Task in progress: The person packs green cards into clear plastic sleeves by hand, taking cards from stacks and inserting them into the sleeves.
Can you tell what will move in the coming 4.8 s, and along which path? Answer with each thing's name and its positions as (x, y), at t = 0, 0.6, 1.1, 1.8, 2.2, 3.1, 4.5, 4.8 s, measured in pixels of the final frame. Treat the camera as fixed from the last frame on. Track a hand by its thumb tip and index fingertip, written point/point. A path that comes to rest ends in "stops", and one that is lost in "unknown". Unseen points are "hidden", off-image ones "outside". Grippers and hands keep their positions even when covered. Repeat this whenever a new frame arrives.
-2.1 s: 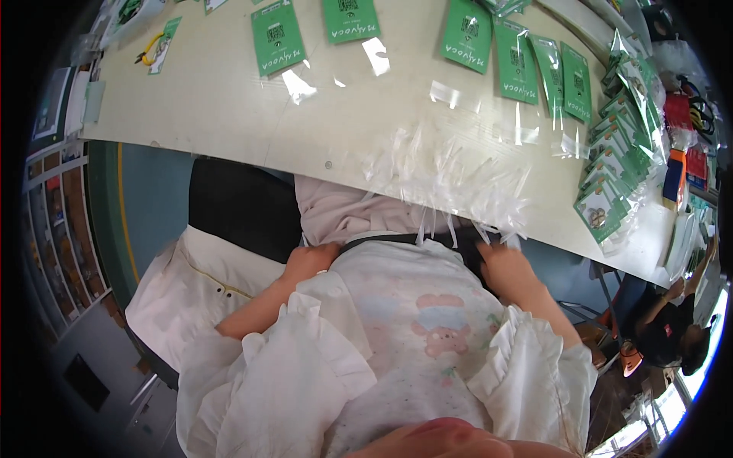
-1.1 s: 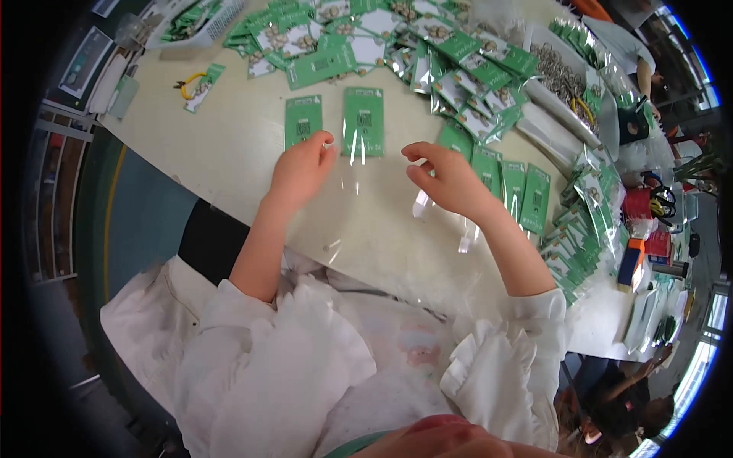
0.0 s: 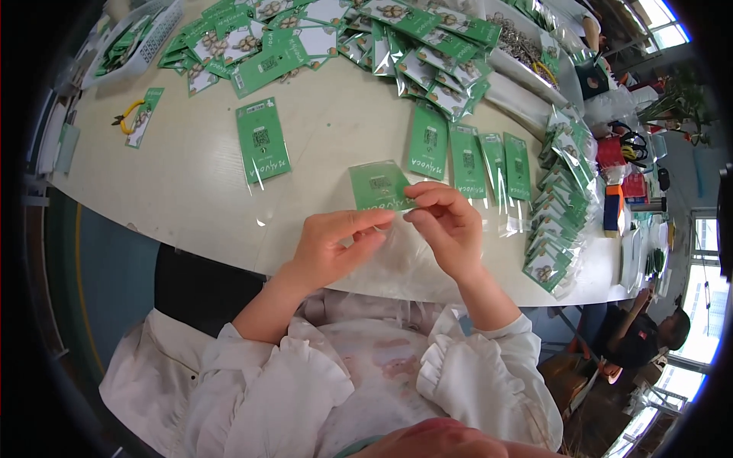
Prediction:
green card in clear plastic sleeve: (380, 187) (388, 198) (394, 174) (400, 180) (403, 187) (413, 184) (424, 183) (410, 190)
left hand: (375, 238)/(384, 208) (375, 258)/(380, 245) (374, 231)/(353, 183) (387, 235)/(384, 226) (389, 235)/(381, 225) (386, 224)/(382, 220) (398, 224)/(391, 210) (386, 222)/(385, 214)
right hand: (414, 218)/(417, 201) (413, 253)/(415, 243) (426, 234)/(428, 227) (438, 227)/(444, 217) (444, 225)/(448, 222) (444, 231)/(449, 232) (449, 230)/(456, 230) (449, 227)/(468, 212)

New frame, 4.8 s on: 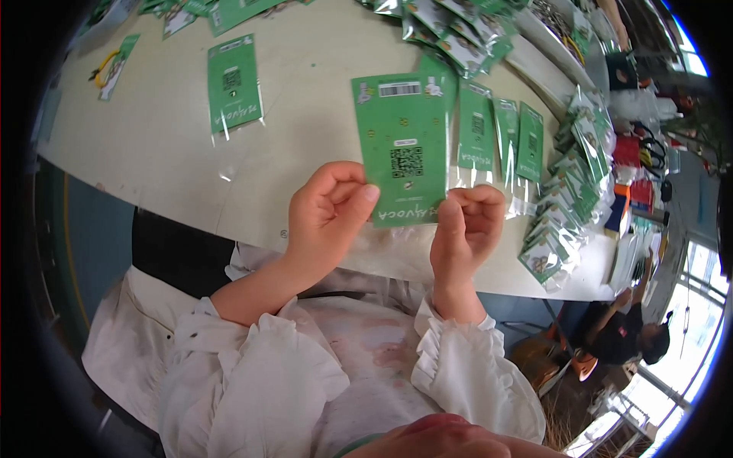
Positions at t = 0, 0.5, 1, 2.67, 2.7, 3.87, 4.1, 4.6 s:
green card in clear plastic sleeve: (404, 152) (414, 159) (441, 148) hidden hidden hidden hidden hidden
green card in clear plastic sleeve: (234, 84) (234, 84) (234, 84) (336, 127) (345, 130) (375, 172) (374, 163) (414, 133)
left hand: (370, 190)/(370, 179) (375, 190)/(380, 177) (396, 207)/(398, 199) (310, 139)/(307, 94) (312, 147)/(312, 103) (350, 235)/(355, 226) (352, 227)/(353, 210) (389, 234)/(369, 139)
right hand: (446, 205)/(471, 190) (451, 195)/(441, 192) (466, 187)/(456, 191) (372, 153)/(356, 125) (380, 158)/(367, 132) (401, 229)/(400, 220) (402, 211)/(404, 206) (436, 198)/(442, 194)

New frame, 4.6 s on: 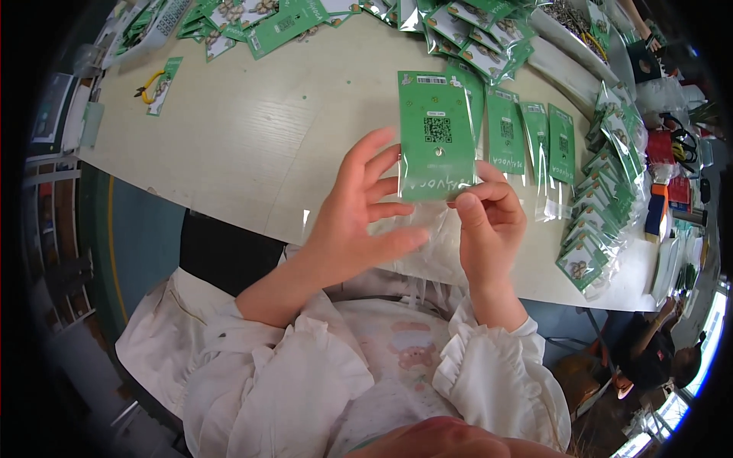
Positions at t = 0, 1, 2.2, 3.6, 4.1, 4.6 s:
green card in clear plastic sleeve: (436, 135) (440, 136) (444, 140) (395, 159) (391, 159) (400, 172)
left hand: (417, 227)/(397, 143) (404, 187)/(398, 183) (411, 196)/(396, 188) (396, 159)/(415, 161) (386, 142)/(403, 142) (398, 157)/(421, 164)
right hand: (464, 196)/(469, 192) (472, 194)/(476, 193) (477, 201)/(491, 200) (447, 196)/(455, 189) (454, 233)/(463, 217) (443, 235)/(444, 216)

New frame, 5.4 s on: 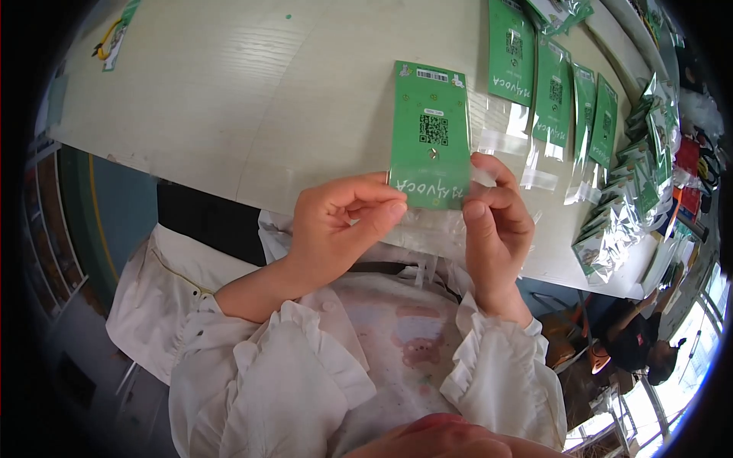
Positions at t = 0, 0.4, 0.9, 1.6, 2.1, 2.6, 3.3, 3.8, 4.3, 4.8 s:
green card in clear plastic sleeve: (431, 136) (448, 128) (451, 131) (459, 137) (440, 143) (439, 152) (425, 156) (400, 117) (416, 113) (423, 140)
left hand: (395, 211)/(399, 198) (404, 199)/(399, 164) (410, 202)/(413, 165) (406, 196)/(409, 187) (388, 190)/(403, 181) (404, 185)/(412, 173) (401, 151)/(426, 155) (383, 113)/(402, 117) (376, 88)/(405, 98) (392, 224)/(412, 200)
right hand: (464, 206)/(468, 202) (471, 200)/(478, 204) (475, 206)/(484, 211) (476, 213)/(489, 217) (486, 194)/(476, 180) (483, 194)/(475, 200) (470, 194)/(477, 190) (486, 213)/(501, 229) (497, 195)/(519, 170) (457, 212)/(468, 198)

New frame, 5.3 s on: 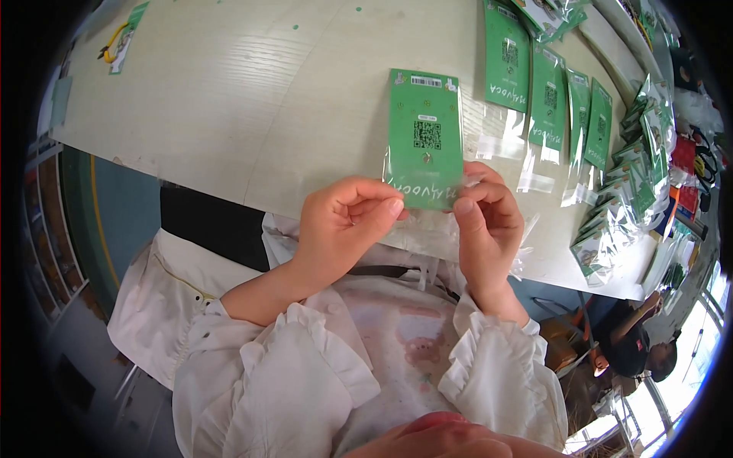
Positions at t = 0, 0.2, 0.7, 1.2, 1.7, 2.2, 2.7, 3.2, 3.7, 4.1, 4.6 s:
green card in clear plastic sleeve: (426, 141) (423, 140) (438, 136) (450, 136) (453, 138) (453, 137) (453, 143) (444, 156) (456, 149) (496, 116) (484, 126)
left hand: (393, 207)/(396, 195) (395, 200)/(388, 176) (408, 199)/(408, 183) (405, 203)/(412, 185) (407, 204)/(412, 188) (411, 203)/(413, 190) (409, 198)/(408, 203) (405, 196)/(408, 202) (349, 166)/(391, 159) (361, 183)/(374, 102) (467, 194)/(476, 170)
right hand: (458, 203)/(459, 200) (459, 196)/(462, 198) (470, 200)/(477, 206) (476, 209)/(483, 213) (479, 212)/(486, 216) (479, 212)/(486, 213) (478, 217)/(483, 219) (474, 223)/(482, 225) (491, 214)/(498, 219) (523, 207)/(553, 199) (544, 176)/(523, 181)

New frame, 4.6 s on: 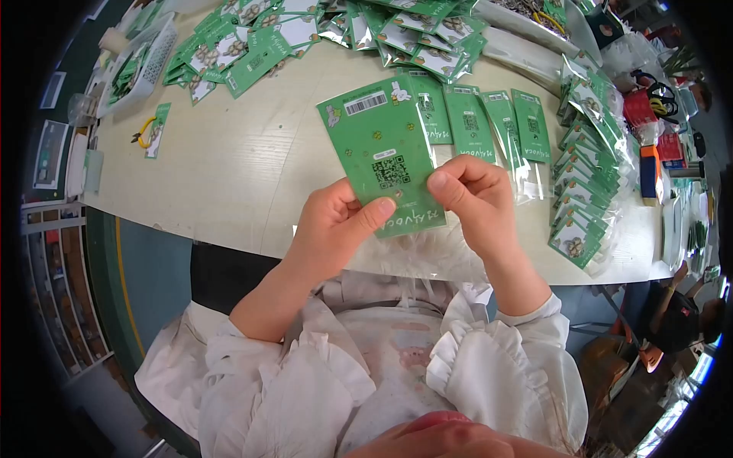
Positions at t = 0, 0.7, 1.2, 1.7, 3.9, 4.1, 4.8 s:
green card in clear plastic sleeve: (385, 158) (371, 159) (367, 144) (351, 136) (341, 136) stops
left hand: (386, 203)/(395, 189) (362, 165)/(384, 162) (357, 136)/(382, 144) (344, 132)/(369, 139) (324, 195)/(323, 191) (325, 193)/(322, 191) (325, 183)/(317, 184)
right hand: (438, 174)/(429, 185) (421, 177)/(424, 169) (422, 155)/(427, 156) (400, 136)/(399, 131) (387, 181)/(379, 173) (382, 181)/(375, 173) (379, 175)/(384, 155)

